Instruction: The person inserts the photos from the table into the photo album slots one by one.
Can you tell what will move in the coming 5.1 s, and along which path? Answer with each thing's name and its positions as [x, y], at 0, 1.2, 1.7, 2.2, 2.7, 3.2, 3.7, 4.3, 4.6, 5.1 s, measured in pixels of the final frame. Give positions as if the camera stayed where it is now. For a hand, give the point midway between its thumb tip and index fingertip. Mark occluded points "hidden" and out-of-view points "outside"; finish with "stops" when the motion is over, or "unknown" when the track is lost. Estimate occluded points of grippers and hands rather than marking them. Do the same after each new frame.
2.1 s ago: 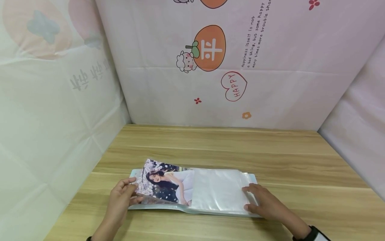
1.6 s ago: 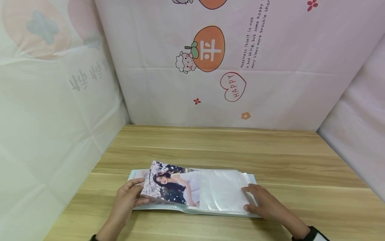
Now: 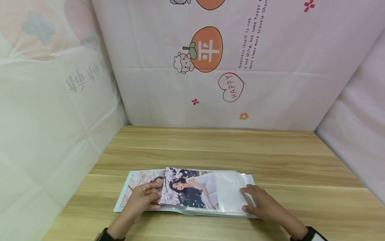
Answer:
photo of a woman in a white dress: [193, 189] [206, 190] [211, 190] [214, 191] stops
left hand: [164, 189] [177, 190] [183, 190] [186, 192] [188, 192] [186, 189] [160, 177] [147, 173] stops

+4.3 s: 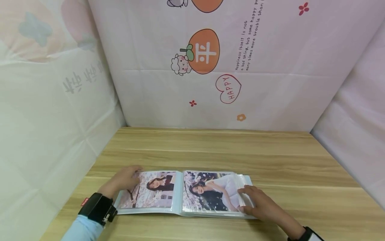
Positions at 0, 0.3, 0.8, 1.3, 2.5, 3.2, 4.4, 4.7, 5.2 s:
light blue photo album: [182, 193] [182, 193] [182, 193] [182, 193] [182, 191] [180, 190] [185, 189] [186, 189] [202, 190]
left hand: [144, 175] [141, 175] [143, 176] [142, 173] [129, 173] [123, 177] [162, 183] [166, 182] [189, 191]
right hand: [242, 201] [242, 201] [243, 201] [243, 200] [242, 200] [252, 203] [256, 205] stops

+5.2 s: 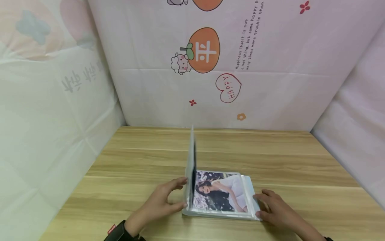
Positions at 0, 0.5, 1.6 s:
light blue photo album: [203, 189] [220, 187] [223, 194]
left hand: [190, 191] [195, 208] [200, 212]

